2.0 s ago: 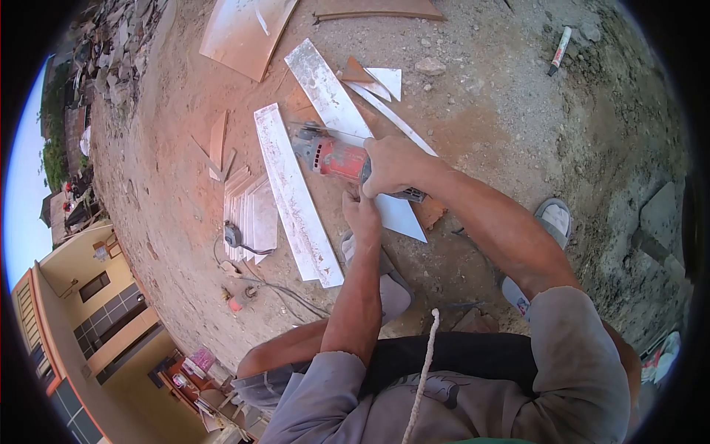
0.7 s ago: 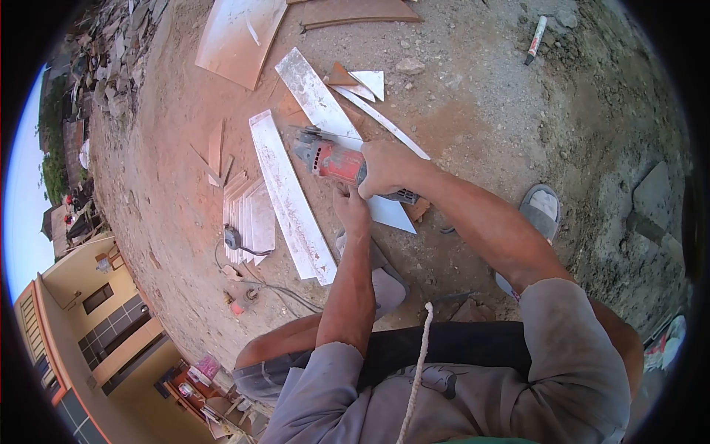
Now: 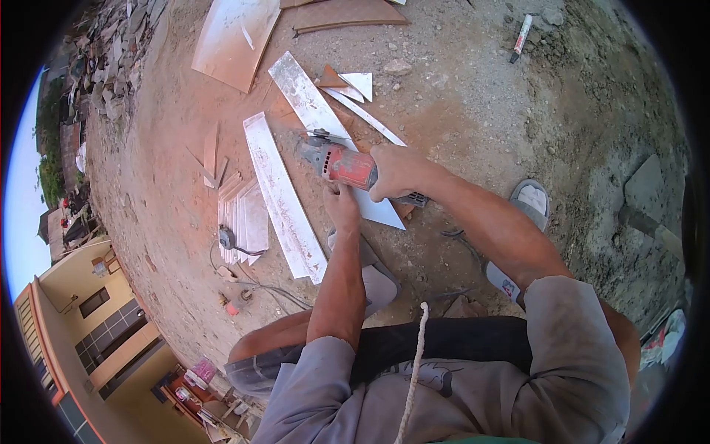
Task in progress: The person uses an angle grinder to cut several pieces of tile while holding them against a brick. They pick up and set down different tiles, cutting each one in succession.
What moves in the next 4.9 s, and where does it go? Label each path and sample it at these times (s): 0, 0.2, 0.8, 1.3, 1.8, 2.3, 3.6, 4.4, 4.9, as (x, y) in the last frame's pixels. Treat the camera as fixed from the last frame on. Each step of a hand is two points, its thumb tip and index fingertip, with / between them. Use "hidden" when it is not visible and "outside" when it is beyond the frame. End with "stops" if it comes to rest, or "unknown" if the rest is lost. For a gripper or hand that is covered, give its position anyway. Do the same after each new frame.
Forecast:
red and grey angle grinder: (351, 168) (357, 169) (372, 174) (398, 145) (364, 165) (324, 164) (323, 160) (329, 162) (333, 164)
white angled template tile: (368, 194) (368, 195) (365, 194) (352, 172) (294, 205) (298, 213) stops
dusty white tile strip: (311, 105) (311, 105) (311, 105) (311, 105) (311, 105) (330, 136) stops
left hand: (341, 177)/(346, 185) (340, 178)/(344, 188) (340, 177)/(343, 189) (379, 167)/(325, 170) (313, 200)/(277, 202) (355, 191)/(353, 196) (360, 193)/(364, 202) stops
right hand: (380, 196)/(385, 169) (387, 197)/(391, 169) (403, 203)/(405, 175) (421, 188)/(429, 144) (388, 200)/(392, 158) (350, 188)/(354, 155) (352, 184)/(355, 155) (357, 187)/(360, 156) (359, 190)/(363, 158)

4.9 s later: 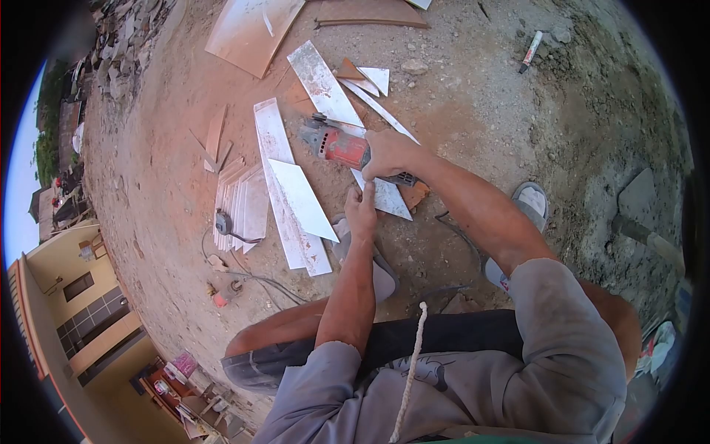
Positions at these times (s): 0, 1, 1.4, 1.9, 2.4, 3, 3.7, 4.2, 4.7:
red and grey angle grinder: (346, 150) (354, 151) (359, 153) (366, 156) (375, 159) (389, 163) (398, 165) (403, 166) (391, 162)
right hand: (371, 178)/(375, 148) (380, 181)/(386, 149) (386, 183)/(390, 149) (393, 183)/(397, 154) (401, 187)/(406, 156) (417, 191)/(418, 161) (425, 193)/(425, 164) (429, 193)/(429, 165) (420, 189)/(420, 162)

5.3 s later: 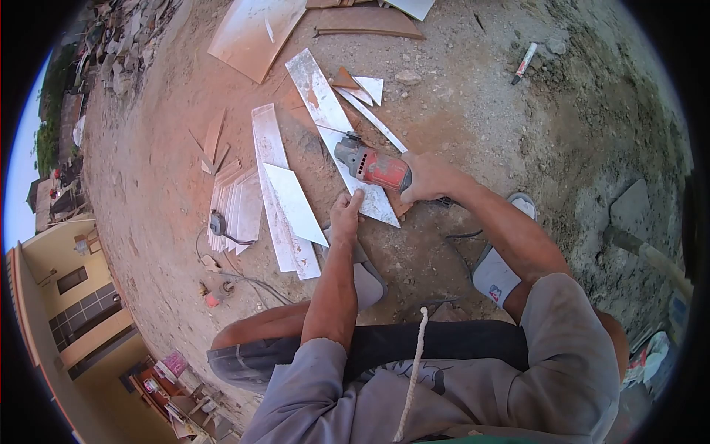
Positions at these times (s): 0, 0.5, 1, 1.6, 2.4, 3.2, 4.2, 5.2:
red and grey angle grinder: (384, 171) (380, 169) (378, 168) (373, 165) (368, 163) (361, 161) (338, 155) (377, 108)
dusty white tile strip: (336, 131) (336, 131) (335, 130) (336, 129) hidden (335, 128) (320, 94) (320, 94)
white angled tile piece: hidden hidden hidden hidden hidden hidden (356, 193) (286, 209)
right hand: (411, 198)/(410, 171) (405, 196)/(405, 166) (401, 194)/(401, 164) (394, 191)/(392, 159) (389, 189)/(388, 158) (382, 188)/(386, 158) (359, 180)/(365, 150) (383, 163)/(393, 135)

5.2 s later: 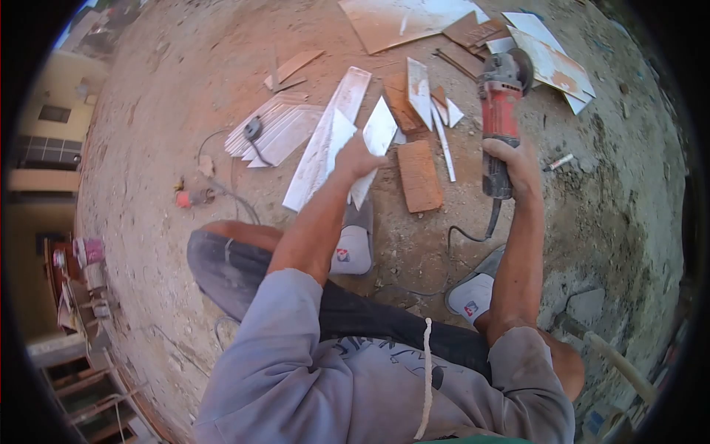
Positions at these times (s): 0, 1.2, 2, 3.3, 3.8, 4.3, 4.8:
red and grey angle grinder: (500, 117) (536, 139) (552, 157) (550, 155) (542, 167) stops
white angled template tile: (339, 139) (339, 139) (344, 147) (424, 83) (415, 130) (413, 140) (416, 146)
dusty white tile strip: (419, 91) (419, 91) (419, 91) (430, 111) (425, 143) (426, 150) (457, 169)
white angled tile piece: (375, 139) (231, 295) (232, 273) hidden hidden hidden hidden
left hand: (385, 161)/(360, 137) (255, 294)/(232, 288) (340, 166)/(311, 149) (430, 99)/(417, 68) (424, 144)/(402, 107) (423, 156)/(396, 121) (411, 94)/(379, 74)
right hand: (489, 144)/(493, 137) (519, 153)/(517, 151) (535, 171)/(537, 168) (537, 160)/(543, 158) (527, 175)/(531, 170) (528, 181)/(531, 175) (528, 182)/(535, 175)

